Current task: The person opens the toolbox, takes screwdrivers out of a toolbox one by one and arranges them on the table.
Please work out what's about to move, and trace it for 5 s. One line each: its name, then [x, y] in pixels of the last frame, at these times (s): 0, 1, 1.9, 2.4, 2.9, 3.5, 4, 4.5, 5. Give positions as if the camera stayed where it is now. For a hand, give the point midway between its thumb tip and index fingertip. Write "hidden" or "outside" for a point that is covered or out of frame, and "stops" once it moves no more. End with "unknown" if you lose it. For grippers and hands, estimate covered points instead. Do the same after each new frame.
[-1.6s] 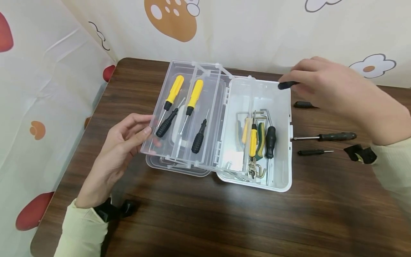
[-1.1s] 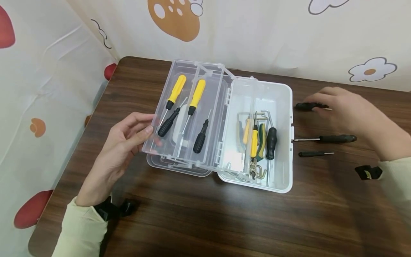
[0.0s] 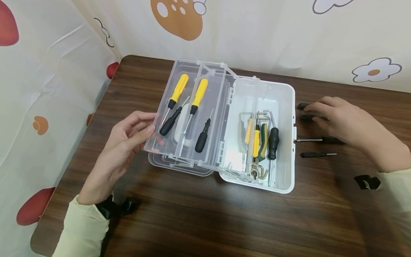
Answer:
yellow-handled screwdriver: [258, 134] [258, 134] [256, 142] [257, 140] [261, 146] [286, 132] [321, 132] [326, 154] [330, 160]
right hand: [312, 116] [261, 142] [257, 148] [258, 152] [265, 154] [293, 140] [320, 137] [331, 156] [330, 162]

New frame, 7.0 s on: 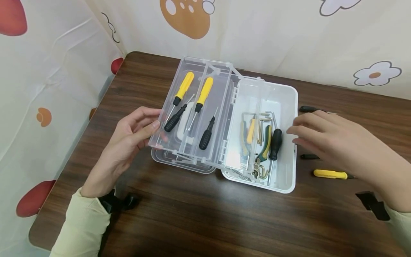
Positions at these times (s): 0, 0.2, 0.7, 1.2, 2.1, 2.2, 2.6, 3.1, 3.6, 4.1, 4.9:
small black screwdriver: [207, 133] [207, 133] [207, 133] [207, 133] [197, 134] [198, 132] [213, 121] [257, 112] [303, 105] [319, 115] [314, 128]
right hand: [294, 140] [281, 136] [247, 129] [216, 130] [203, 141] [203, 139] [220, 126] [268, 114] [302, 107] [321, 117] [314, 130]

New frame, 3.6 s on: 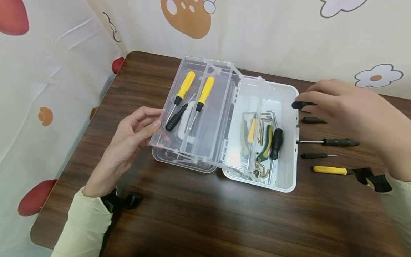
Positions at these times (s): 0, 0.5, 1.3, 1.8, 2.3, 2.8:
small black screwdriver: [304, 104] [320, 114] [315, 128] stops
right hand: [303, 107] [321, 117] [314, 130] [315, 128] [302, 111] [265, 99]

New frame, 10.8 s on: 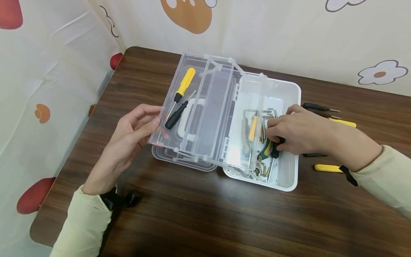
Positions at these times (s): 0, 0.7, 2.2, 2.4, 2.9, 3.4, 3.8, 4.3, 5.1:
large black screwdriver: [275, 151] [276, 151] [295, 137] [305, 136] [330, 138] [345, 147] [347, 153] [345, 153] [335, 150]
right hand: [279, 148] [277, 149] [305, 137] [316, 136] [346, 134] [355, 148] [357, 154] [355, 155] [343, 142]

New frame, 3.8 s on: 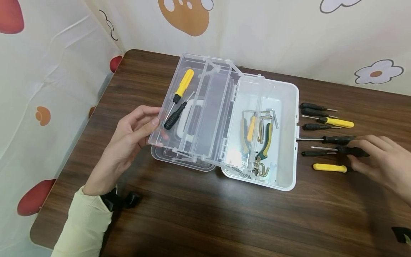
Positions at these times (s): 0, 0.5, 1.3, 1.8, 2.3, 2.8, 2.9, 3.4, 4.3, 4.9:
large black screwdriver: [343, 151] [341, 151] [330, 147] [330, 147] hidden hidden hidden hidden hidden hidden
yellow-handled screwdriver: [252, 128] [252, 128] [252, 128] [252, 128] [252, 128] [252, 128] [251, 129] [259, 136] [262, 135] [269, 132]
right hand: [354, 152] [353, 153] [341, 141] [307, 128] [272, 127] [260, 134] [259, 135] [259, 137] [264, 139] [274, 137]

